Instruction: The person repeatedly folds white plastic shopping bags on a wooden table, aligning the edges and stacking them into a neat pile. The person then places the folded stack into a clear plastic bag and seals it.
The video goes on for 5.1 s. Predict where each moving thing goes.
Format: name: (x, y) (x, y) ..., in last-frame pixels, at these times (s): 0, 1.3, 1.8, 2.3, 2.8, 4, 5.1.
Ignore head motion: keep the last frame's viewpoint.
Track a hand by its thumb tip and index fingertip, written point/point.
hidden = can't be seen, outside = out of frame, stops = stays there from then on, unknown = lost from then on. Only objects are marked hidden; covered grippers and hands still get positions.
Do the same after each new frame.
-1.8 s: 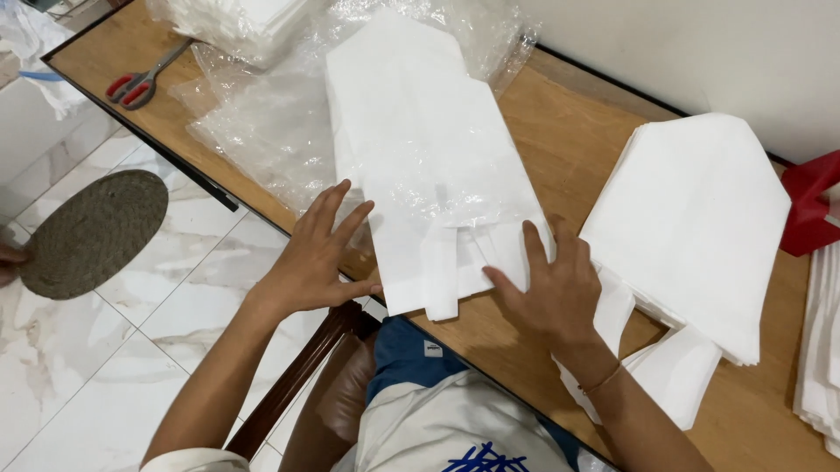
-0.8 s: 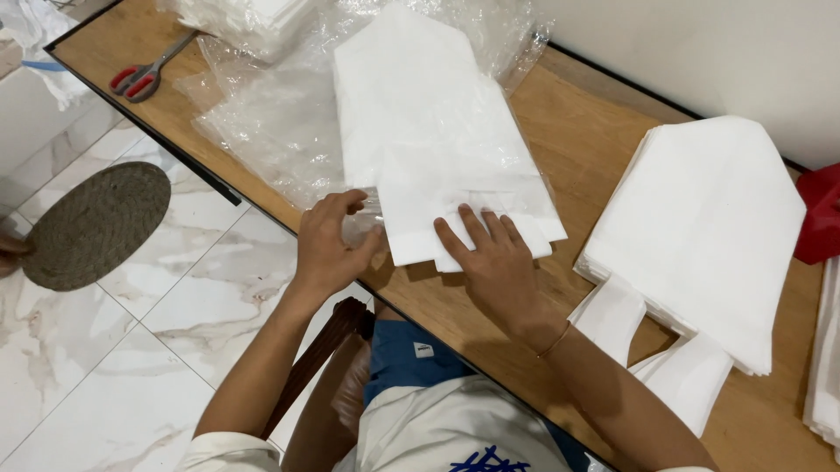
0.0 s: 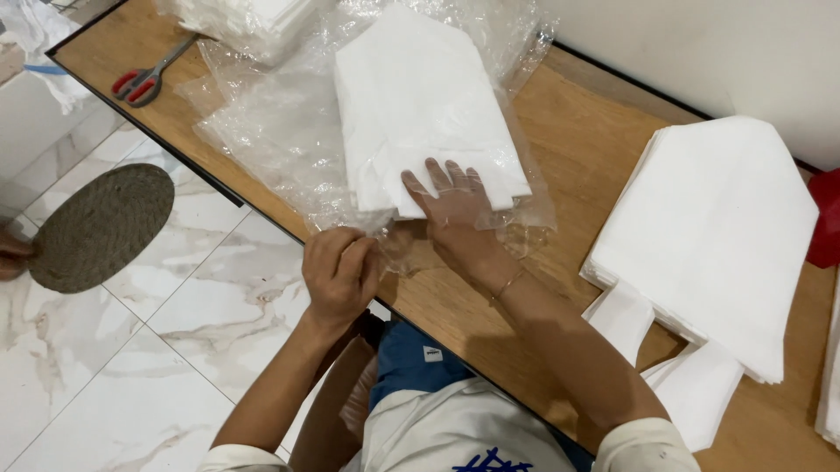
second bunch of white bags: (706, 233) (706, 233) (706, 233) (706, 233) (706, 233) (713, 228) (757, 217)
left hand: (371, 240)/(372, 241) (440, 257)/(432, 198) (440, 255)/(430, 190) (533, 352)/(555, 291) (650, 302)/(650, 260) (624, 277)/(648, 265) (742, 238)/(755, 244)
right hand: (438, 213)/(405, 179) (440, 244)/(453, 188) (447, 241)/(465, 187) (559, 304)/(562, 270) (752, 332)/(773, 319) (721, 371)/(764, 325) (824, 342)/outside

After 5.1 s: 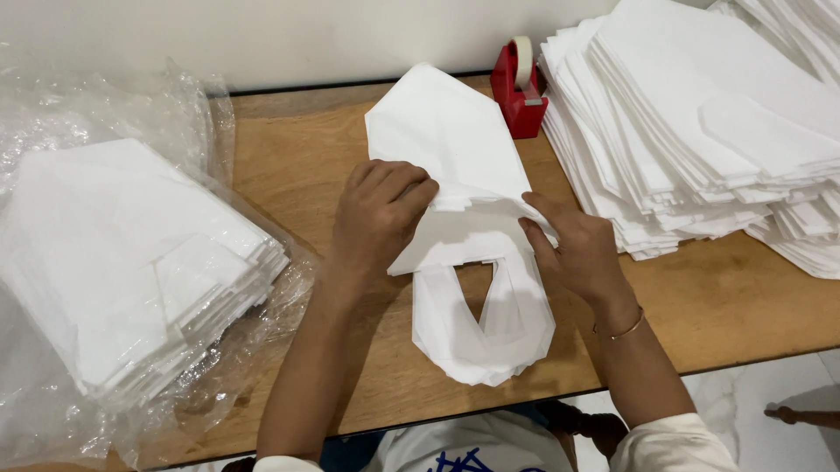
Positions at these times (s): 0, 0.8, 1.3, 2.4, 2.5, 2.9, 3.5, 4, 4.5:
second bunch of white bags: (450, 151) (460, 175) (437, 185) (407, 186) (409, 202) (446, 212) (425, 205) (419, 219) (402, 219)
left hand: (428, 190)/(436, 191) (489, 247)/(527, 209) (442, 260)/(480, 252) (451, 236)/(468, 200) (439, 246)/(460, 193) (389, 225)/(388, 200) (382, 205)/(361, 194) (372, 211)/(337, 201) (360, 230)/(347, 186)
right hand: (532, 220)/(525, 202) (536, 202)/(543, 189) (549, 179)/(562, 164) (485, 249)/(474, 233) (501, 245)/(490, 232) (557, 215)/(562, 205) (560, 211)/(564, 209) (549, 237)/(536, 225) (552, 248)/(535, 236)

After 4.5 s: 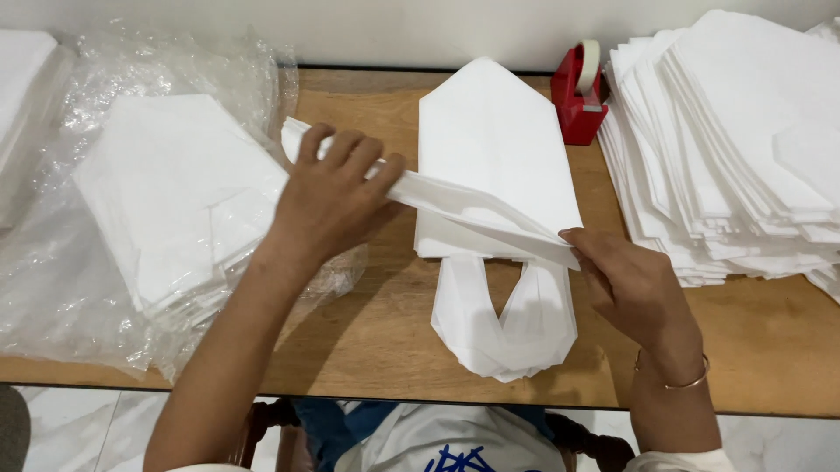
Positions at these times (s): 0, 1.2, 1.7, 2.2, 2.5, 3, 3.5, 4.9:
second bunch of white bags: (440, 203) (397, 239) (395, 246) (408, 307) (436, 318) (200, 375) (78, 297) (127, 308)
clear plastic packing bag: (199, 223) (199, 223) (199, 223) (190, 225) (182, 219) (182, 225) (177, 234) (166, 233)
left hand: (399, 204)/(394, 160) (370, 216)/(340, 205) (234, 328)/(264, 316) (192, 289)/(210, 267) (130, 249)/(164, 215) (174, 247)/(205, 209) (186, 280)/(203, 247) (259, 397)/(251, 402)
right hand: (586, 251)/(571, 236) (551, 255)/(546, 235) (523, 288)/(526, 268) (583, 364)/(586, 332) (593, 388)/(580, 357) (397, 403)/(392, 384) (266, 323)/(237, 301) (320, 294)/(340, 260)

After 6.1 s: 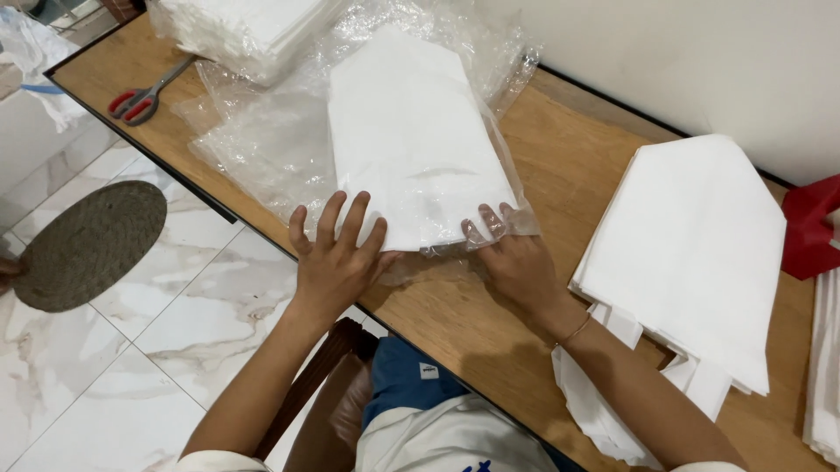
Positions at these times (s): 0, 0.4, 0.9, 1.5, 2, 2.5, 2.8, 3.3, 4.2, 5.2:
second bunch of white bags: (417, 151) (413, 131) (412, 121) stops
left hand: (401, 246)/(382, 225) (385, 217)/(371, 197) (370, 195)/(365, 178) (380, 209)/(375, 199) (432, 241)/(439, 238) (420, 242)/(429, 234) (420, 242)/(430, 234) (424, 244)/(430, 237) (659, 316)/(668, 275) (608, 287)/(627, 279)
right hand: (467, 255)/(465, 224) (461, 243)/(459, 198) (437, 234)/(443, 195) (432, 250)/(428, 204) (419, 231)/(412, 215) (417, 228)/(417, 201) (419, 248)/(425, 239) (414, 249)/(423, 240) (744, 343)/(769, 313) (720, 373)/(753, 328)

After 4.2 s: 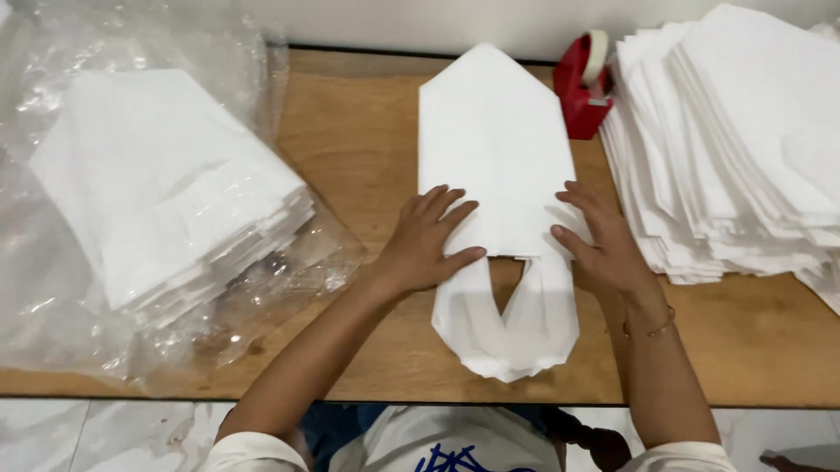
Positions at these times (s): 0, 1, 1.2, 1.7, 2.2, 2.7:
third bunch of white bags: (492, 157) (490, 156) (490, 154) (496, 165) (488, 177) (624, 118)
left hand: (479, 251)/(473, 207) (435, 243)/(447, 227) (434, 235)/(447, 220) (460, 267)/(457, 227) (460, 256)/(450, 259) (479, 268)/(445, 263)
right hand: (553, 233)/(558, 197) (548, 268)/(556, 215) (556, 262)/(563, 213) (575, 239)/(579, 233) (568, 249)/(571, 238) (640, 225)/(672, 217)

